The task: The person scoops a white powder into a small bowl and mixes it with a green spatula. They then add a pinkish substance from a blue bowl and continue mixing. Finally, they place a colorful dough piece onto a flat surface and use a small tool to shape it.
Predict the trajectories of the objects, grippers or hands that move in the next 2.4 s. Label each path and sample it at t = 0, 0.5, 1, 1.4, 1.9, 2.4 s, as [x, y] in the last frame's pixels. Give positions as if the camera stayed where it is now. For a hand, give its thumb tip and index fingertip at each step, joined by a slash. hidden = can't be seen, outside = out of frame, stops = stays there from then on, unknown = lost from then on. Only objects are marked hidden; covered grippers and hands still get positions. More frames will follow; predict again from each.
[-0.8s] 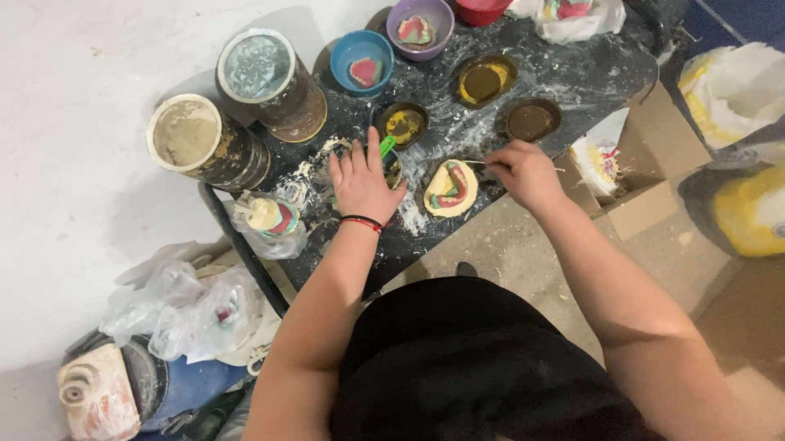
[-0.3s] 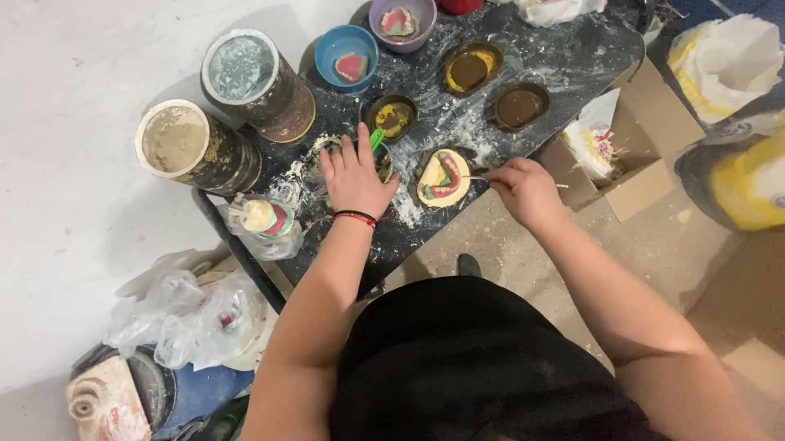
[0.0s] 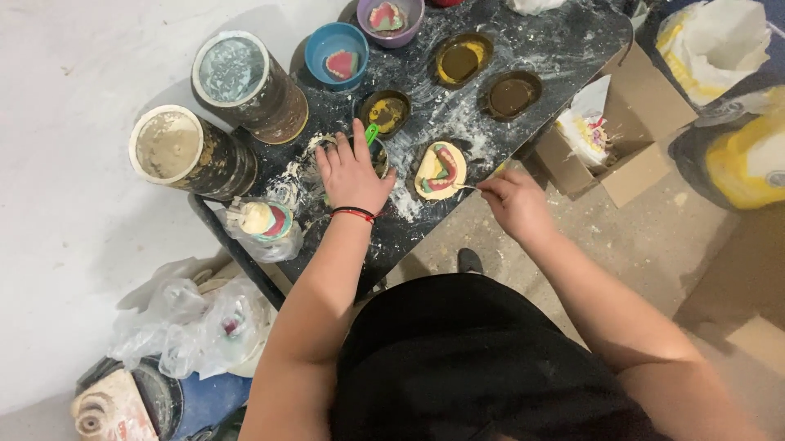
small metal sculpting tool: [491, 190] [448, 194] [415, 171] [497, 147] [483, 163] [478, 149]
left hand: [392, 171]/[355, 121] [393, 173]/[354, 120] [393, 176]/[349, 120] [420, 189]/[411, 152] [457, 231]/[406, 165] [435, 214]/[413, 173]
right hand: [482, 193]/[481, 188] [433, 200]/[433, 191] [417, 175]/[416, 173] [496, 150]/[492, 156] [477, 145]/[470, 155] [468, 153]/[464, 143]

